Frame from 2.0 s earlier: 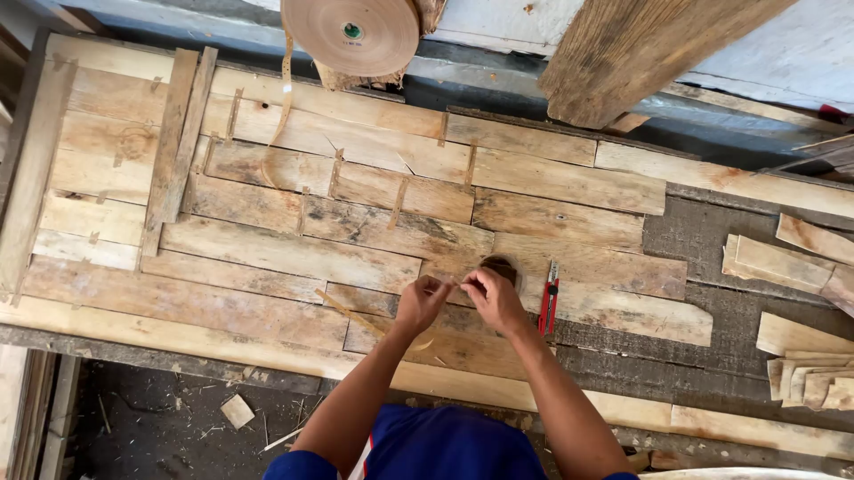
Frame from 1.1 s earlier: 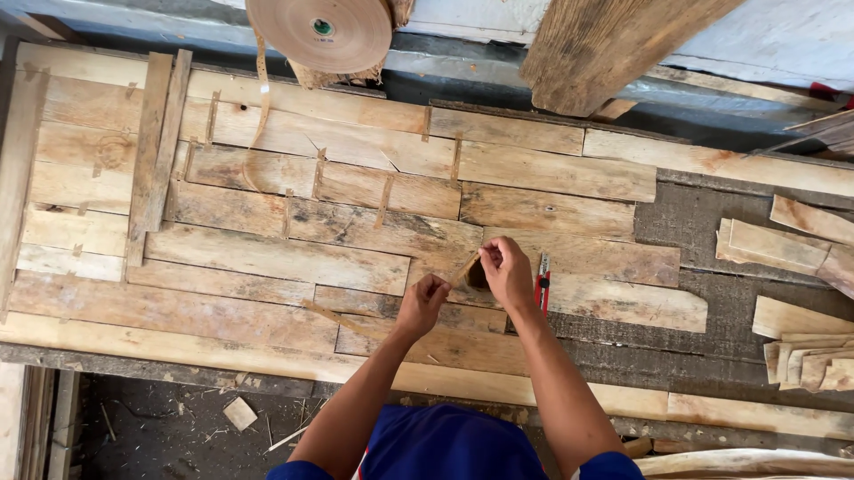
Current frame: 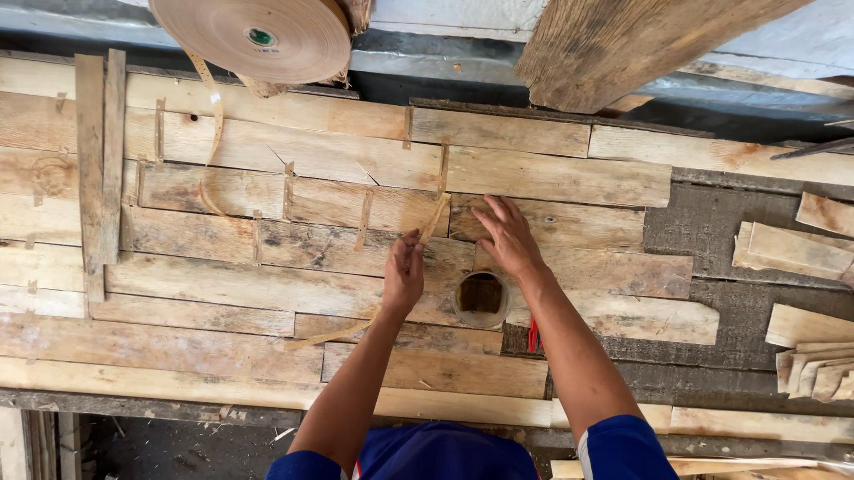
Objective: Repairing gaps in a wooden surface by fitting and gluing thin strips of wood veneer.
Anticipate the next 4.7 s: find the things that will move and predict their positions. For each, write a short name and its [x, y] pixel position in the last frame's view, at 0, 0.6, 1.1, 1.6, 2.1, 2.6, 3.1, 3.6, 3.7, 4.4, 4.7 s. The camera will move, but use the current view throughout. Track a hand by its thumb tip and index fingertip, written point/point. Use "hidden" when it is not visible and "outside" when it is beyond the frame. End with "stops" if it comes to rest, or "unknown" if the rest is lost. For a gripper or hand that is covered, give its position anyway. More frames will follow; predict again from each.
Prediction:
strip of brown paper veneer tape: [424, 237] [425, 237] [426, 238] [423, 238] [417, 259] [426, 277] [463, 285] [476, 295] [480, 294] [512, 270] [506, 273]
small plastic cup with brown sponge: [480, 296] [480, 296] [480, 296] [480, 296] [481, 291] [498, 278] stops
left hand: [419, 245]/[417, 245] [420, 245]/[420, 248] [420, 245]/[420, 248] [418, 243]/[418, 238] [411, 270]/[412, 272] [418, 290]/[417, 290] [454, 304]/[455, 297] [469, 304]/[471, 293] [472, 302]/[463, 281] [503, 286]/[499, 304] [506, 278]/[498, 298]
right hand: [479, 245]/[474, 209] [478, 244]/[473, 211] [477, 245]/[473, 211] [477, 242]/[476, 213] [499, 277]/[499, 258] [525, 270]/[526, 255] [505, 283]/[504, 276] [477, 299]/[477, 302] [481, 298]/[481, 302] [512, 265]/[562, 246] [500, 269]/[535, 256]

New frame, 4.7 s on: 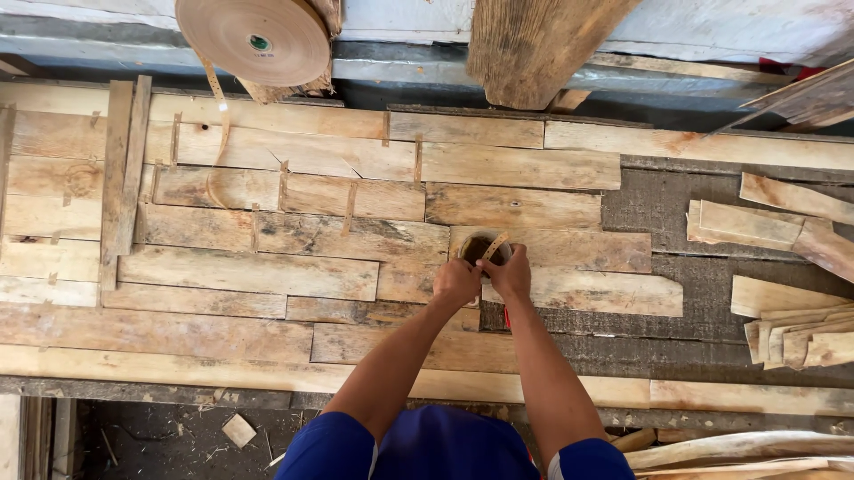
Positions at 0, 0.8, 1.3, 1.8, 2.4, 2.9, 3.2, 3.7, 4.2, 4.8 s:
strip of brown paper veneer tape: [482, 261] [445, 289] [435, 288] [432, 286] [424, 278] [426, 262] stops
left hand: [481, 264]/[475, 284] [430, 299]/[428, 311] [417, 300]/[414, 312] [411, 304]/[411, 314] [418, 300]/[422, 307] [424, 287]/[423, 295] [426, 280]/[428, 288] [425, 276]/[427, 286] [426, 276]/[429, 285] [409, 255]/[404, 266]
right hand: [477, 259]/[510, 248] [484, 253]/[511, 251] [502, 240]/[512, 244] [483, 247]/[485, 247] [454, 207]/[461, 208] [431, 190]/[438, 191] [429, 184]/[435, 183] [429, 184]/[436, 184] [430, 184]/[436, 181] [436, 180]/[442, 179]

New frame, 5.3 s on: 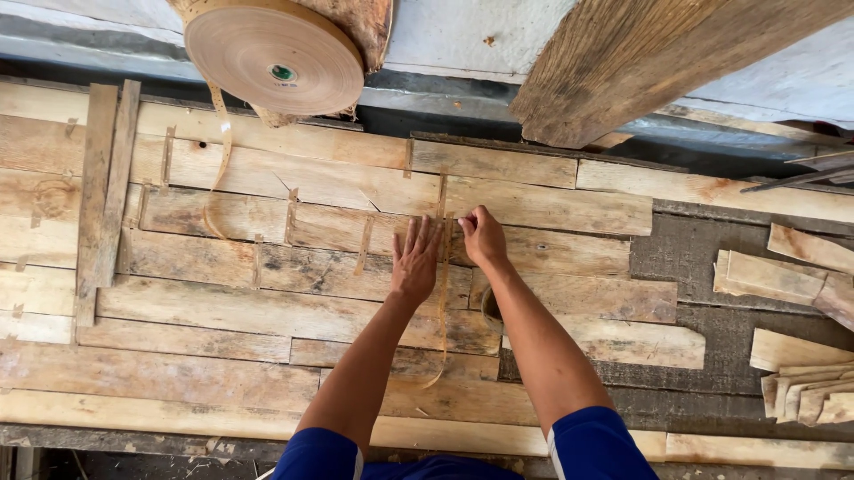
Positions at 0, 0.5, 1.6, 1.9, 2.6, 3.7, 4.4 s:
left hand: [426, 258]/[438, 222] [429, 254]/[440, 224] [429, 255]/[438, 223] [431, 252]/[438, 221] [431, 251]/[440, 219] [434, 251]/[440, 219] [449, 303]/[435, 303]
right hand: [459, 218]/[470, 219] [447, 213]/[469, 224] [445, 228]/[469, 223] [446, 235]/[469, 220] [457, 242]/[468, 235] [446, 245]/[467, 242] [441, 246]/[463, 242]

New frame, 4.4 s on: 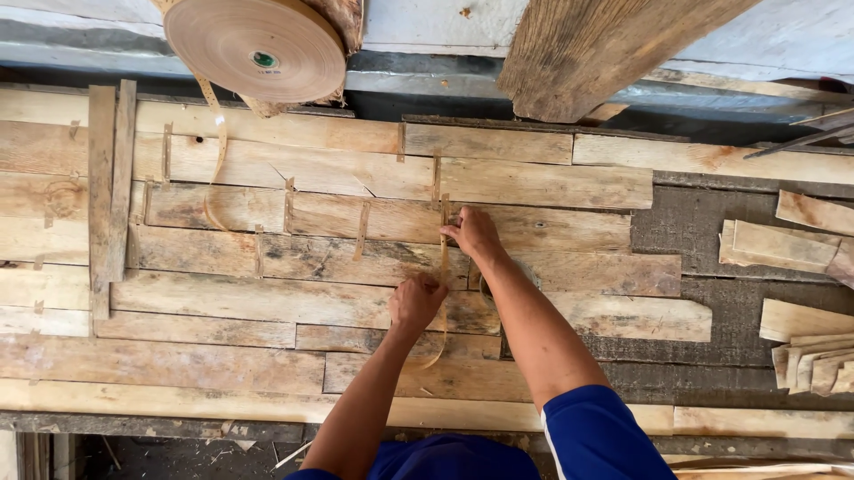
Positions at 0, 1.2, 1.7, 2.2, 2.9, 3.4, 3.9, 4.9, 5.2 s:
left hand: [448, 287]/[434, 288] [438, 272]/[430, 241] [438, 273]/[428, 241] [432, 273]/[430, 240] [435, 263]/[442, 231] stops
right hand: [440, 232]/[463, 227] [440, 234]/[463, 226] [440, 233]/[462, 226] [442, 247]/[462, 221] [449, 244]/[463, 226] [442, 220]/[472, 213] [443, 211]/[472, 211] [443, 188]/[467, 211] [446, 187]/[469, 216]

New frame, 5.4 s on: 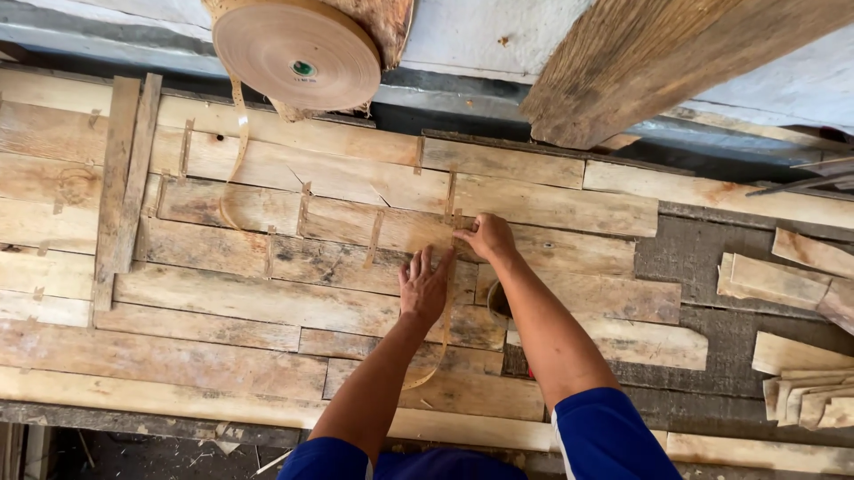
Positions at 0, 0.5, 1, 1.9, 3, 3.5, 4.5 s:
strip of brown paper veneer tape: [448, 304] [451, 307] [450, 307] [433, 321] [381, 329] stops
left hand: [439, 281]/[448, 246] [439, 282]/[437, 261] [454, 316]/[450, 321] [444, 341]/[441, 337] [396, 351]/[379, 332] stops
right hand: [455, 233]/[485, 238] [450, 267]/[473, 220] [449, 271]/[475, 225] [454, 269]/[476, 224] [430, 347]/[429, 322] [434, 343]/[429, 317] [437, 346]/[423, 321]

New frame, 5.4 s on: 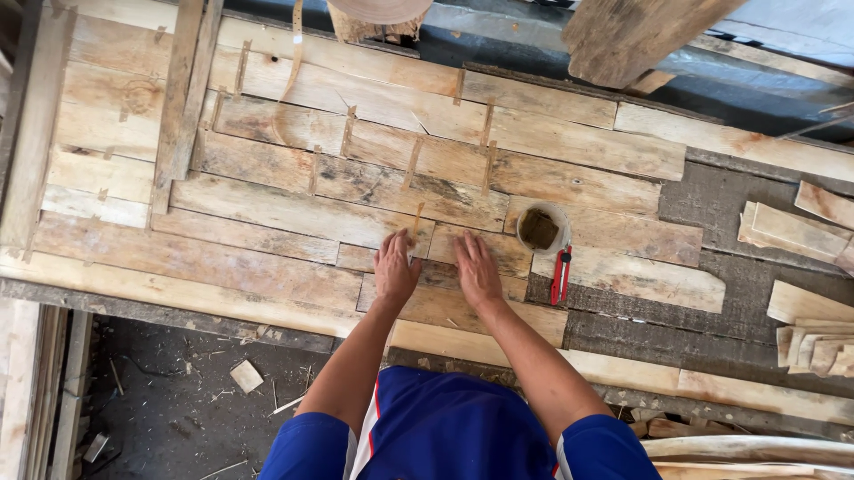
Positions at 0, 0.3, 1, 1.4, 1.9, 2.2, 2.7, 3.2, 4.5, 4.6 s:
strip of brown paper veneer tape: [412, 235] [413, 237] [464, 267] [483, 270] [525, 253] [536, 244] [530, 230] [532, 225] [498, 248] [496, 250]
left hand: [419, 262]/[411, 242] [418, 254]/[409, 240] [464, 282]/[457, 275] [482, 276]/[471, 273] [510, 273]/[503, 281] [527, 254]/[522, 266] [528, 239]/[522, 252] [530, 239]/[520, 251] [483, 271]/[477, 283] [482, 273]/[476, 284]
right hand: [464, 262]/[457, 237] [459, 263]/[458, 240] [465, 275]/[464, 273] [485, 271]/[490, 275] [521, 258]/[530, 252] [541, 242]/[564, 226] [526, 234]/[564, 222] [527, 227]/[572, 219] [533, 217]/[535, 218] [522, 219]/[526, 219]

